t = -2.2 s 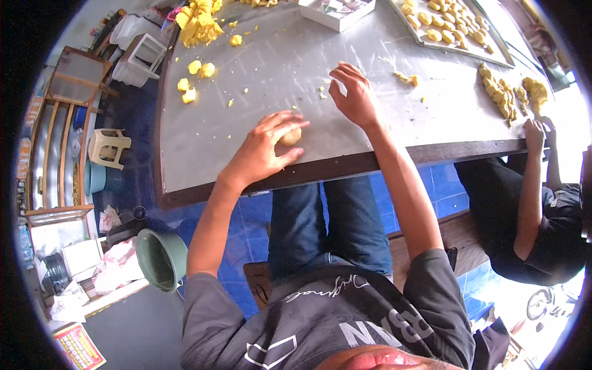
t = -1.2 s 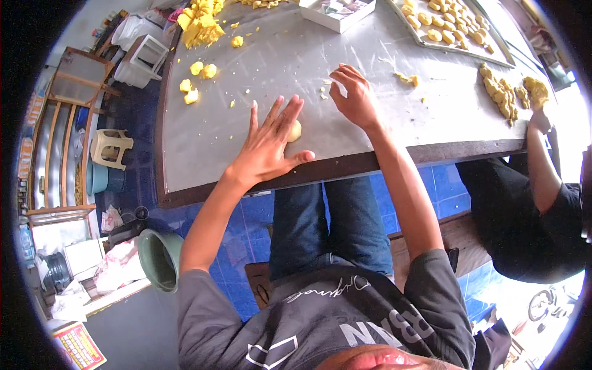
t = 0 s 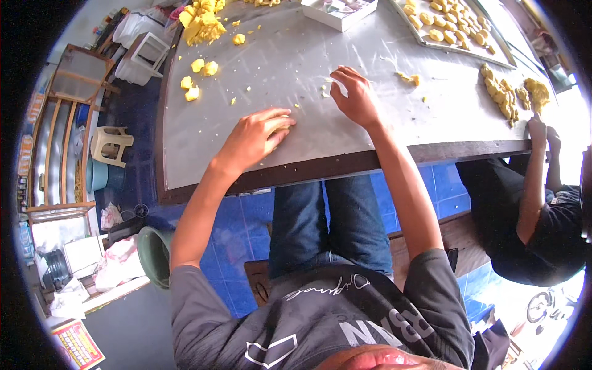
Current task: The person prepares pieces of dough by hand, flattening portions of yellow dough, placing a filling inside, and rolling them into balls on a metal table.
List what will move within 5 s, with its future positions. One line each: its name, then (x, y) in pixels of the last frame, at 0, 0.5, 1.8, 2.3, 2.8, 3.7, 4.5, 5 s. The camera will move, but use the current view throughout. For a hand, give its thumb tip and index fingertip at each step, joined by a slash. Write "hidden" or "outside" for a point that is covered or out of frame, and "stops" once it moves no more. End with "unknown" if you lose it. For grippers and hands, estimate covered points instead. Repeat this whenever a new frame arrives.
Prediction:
smooth pale dough ball: hidden (276, 121) (273, 123) (266, 124) (273, 105) (272, 77) (278, 84) (281, 81)
left hand: (286, 135)/(293, 123) (285, 134)/(284, 105) (281, 136)/(287, 117) (272, 133)/(279, 115) (279, 120)/(279, 100) (280, 50)/(278, 33) (289, 97)/(283, 61) (247, 91)/(235, 59)
right hand: (335, 84)/(332, 76) (335, 84)/(333, 76) (334, 86)/(332, 77) (333, 87)/(331, 78) (334, 86)/(332, 78) (333, 87)/(331, 78) (329, 87)/(328, 76) (278, 98)/(272, 71)

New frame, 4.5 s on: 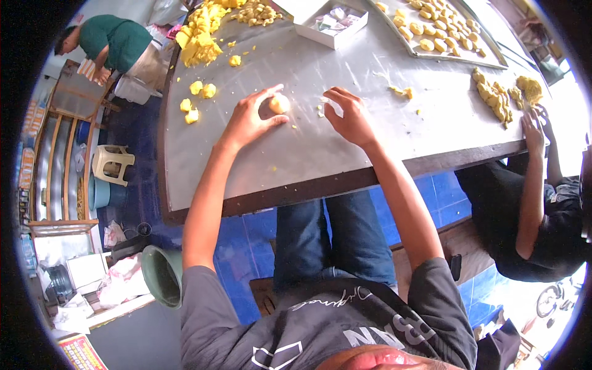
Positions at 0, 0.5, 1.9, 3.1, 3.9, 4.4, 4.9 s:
smooth pale dough ball: (279, 105) (283, 101) (285, 103) (286, 109) (289, 108) (292, 103) (296, 105)
left hand: (291, 117)/(284, 81) (249, 111)/(236, 79) (230, 97)/(230, 74) (230, 99)/(230, 79) (234, 100)/(236, 81) stops
right hand: (329, 105)/(327, 94) (280, 117)/(273, 90) (245, 79)/(262, 48) (294, 120)/(284, 112) (304, 114)/(285, 109) (308, 109)/(287, 104) (303, 114)/(297, 107)

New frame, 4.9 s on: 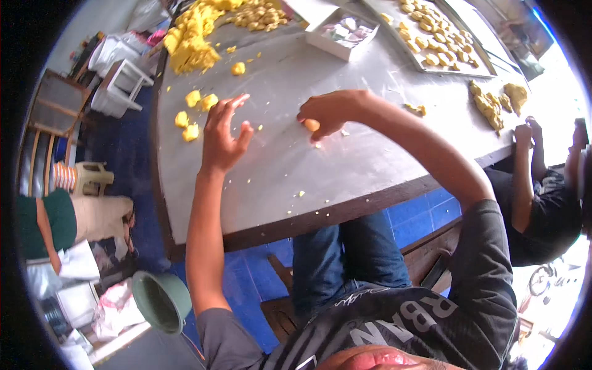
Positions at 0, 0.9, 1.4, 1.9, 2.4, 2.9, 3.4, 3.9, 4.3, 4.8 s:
smooth pale dough ball: (312, 124) (414, 52) hidden hidden hidden hidden hidden hidden hidden hidden
yellow filling chunk: (209, 102) (209, 102) (209, 102) (212, 103) (251, 121) stops
pale dough wrapper piece: hidden hidden hidden hidden hidden (224, 23) (374, 110) (376, 119) (377, 126) (379, 136)
left hand: (242, 123)/(247, 97) (238, 129)/(242, 102) (221, 110)/(216, 92) (212, 109)/(214, 95) (262, 54)/(256, 46) (236, 28)/(233, 24) (340, 116)/(351, 103) (240, 133)/(244, 121) (266, 145)/(274, 134) (266, 141)/(274, 130)
right hand: (315, 133)/(306, 125) (405, 47)/(417, 43) (335, 108)/(335, 101) (349, 104)/(348, 102) (342, 117)/(346, 116) (336, 122)/(340, 121) (363, 83)/(363, 77) (346, 131)/(347, 128) (355, 141)/(355, 139) (348, 108)/(361, 74)

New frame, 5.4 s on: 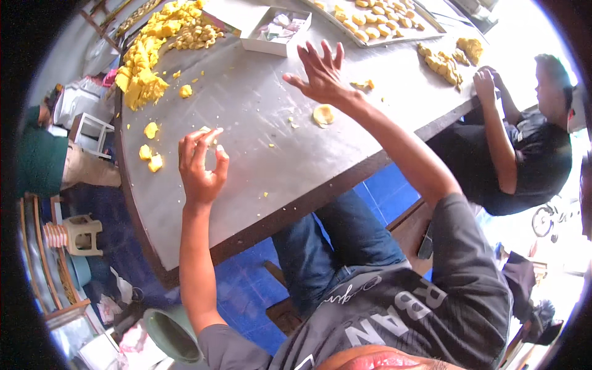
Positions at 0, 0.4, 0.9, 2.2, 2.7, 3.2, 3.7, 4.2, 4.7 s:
yellow filling chunk: (210, 140) (210, 140) (210, 140) (210, 140) (210, 140) (216, 130) (205, 150) (214, 152) (213, 152)
pale dough wrapper piece: (323, 115) (323, 116) (323, 119) (321, 116) (220, 165) (177, 150) (199, 158) (208, 161) (207, 163)
left hand: (218, 147)/(219, 130) (216, 149)/(216, 131) (220, 148)/(222, 130) (224, 146)/(226, 131) (241, 156)/(239, 145) (187, 133)/(183, 144) (213, 143)/(209, 145) (223, 143)/(213, 147) (217, 146)/(212, 142)
right hand: (284, 98)/(297, 61) (302, 93)/(314, 60) (283, 96)/(292, 61) (322, 110)/(316, 94) (213, 152)/(202, 133) (209, 141)/(203, 125) (203, 163)/(194, 145) (203, 162)/(204, 130) (198, 167)/(200, 138)

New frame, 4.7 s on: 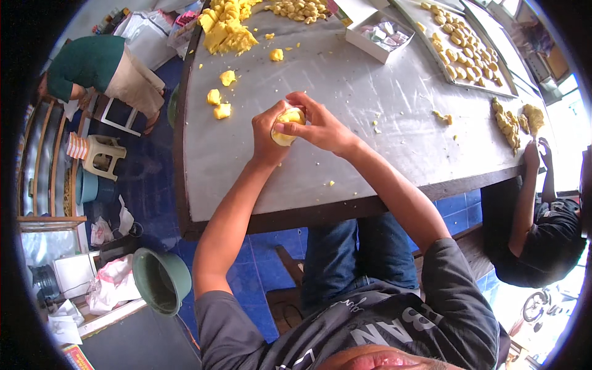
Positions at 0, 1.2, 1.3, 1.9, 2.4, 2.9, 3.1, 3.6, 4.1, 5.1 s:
yellow filling chunk: (290, 122) (362, 114) (367, 112) (355, 110) (360, 103) (359, 106) (360, 106) (356, 103) (351, 99) (357, 101)
pale dough wrapper piece: (286, 129) (355, 117) (361, 115) (352, 114) (356, 109) (355, 112) (356, 112) (352, 108) (348, 104) (353, 107)
left hand: (302, 117)/(298, 112) (350, 107)/(345, 98) (360, 105)/(355, 97) (366, 106)/(361, 100) (367, 102)/(361, 97) (368, 105)/(363, 99) (370, 105)/(364, 100) (370, 106)/(360, 99) (365, 99)/(354, 94) (368, 102)/(360, 96)
right hand: (278, 129)/(283, 103) (352, 99)/(333, 100) (361, 99)/(343, 99) (359, 108)/(345, 91) (352, 108)/(345, 91) (352, 106)/(346, 90) (353, 108)/(347, 87) (356, 113)/(349, 87) (366, 94)/(354, 81) (355, 105)/(349, 83)

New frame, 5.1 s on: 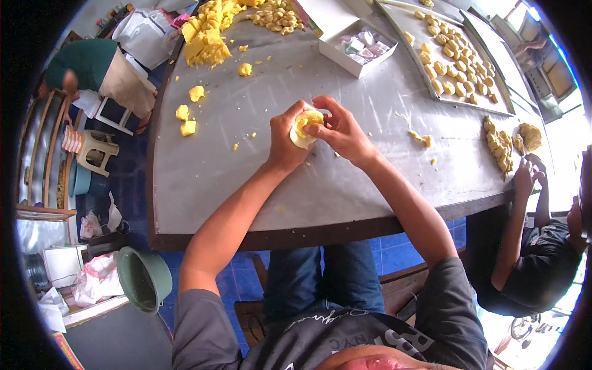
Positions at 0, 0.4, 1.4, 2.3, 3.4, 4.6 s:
yellow filling chunk: (308, 124) (305, 126) (291, 120) (297, 127) stops
pale dough wrapper piece: (305, 130) (303, 133) (289, 126) (296, 132) stops
left hand: (323, 124)/(314, 118) (321, 123)/(313, 117) (312, 119)/(300, 114) (320, 124)/(307, 119) (319, 118)/(306, 119) (320, 124)/(309, 119)
right hand: (305, 128)/(307, 103) (306, 122)/(302, 117) (287, 159)/(298, 121) (294, 156)/(298, 126) (294, 156)/(297, 122) (297, 150)/(295, 142)

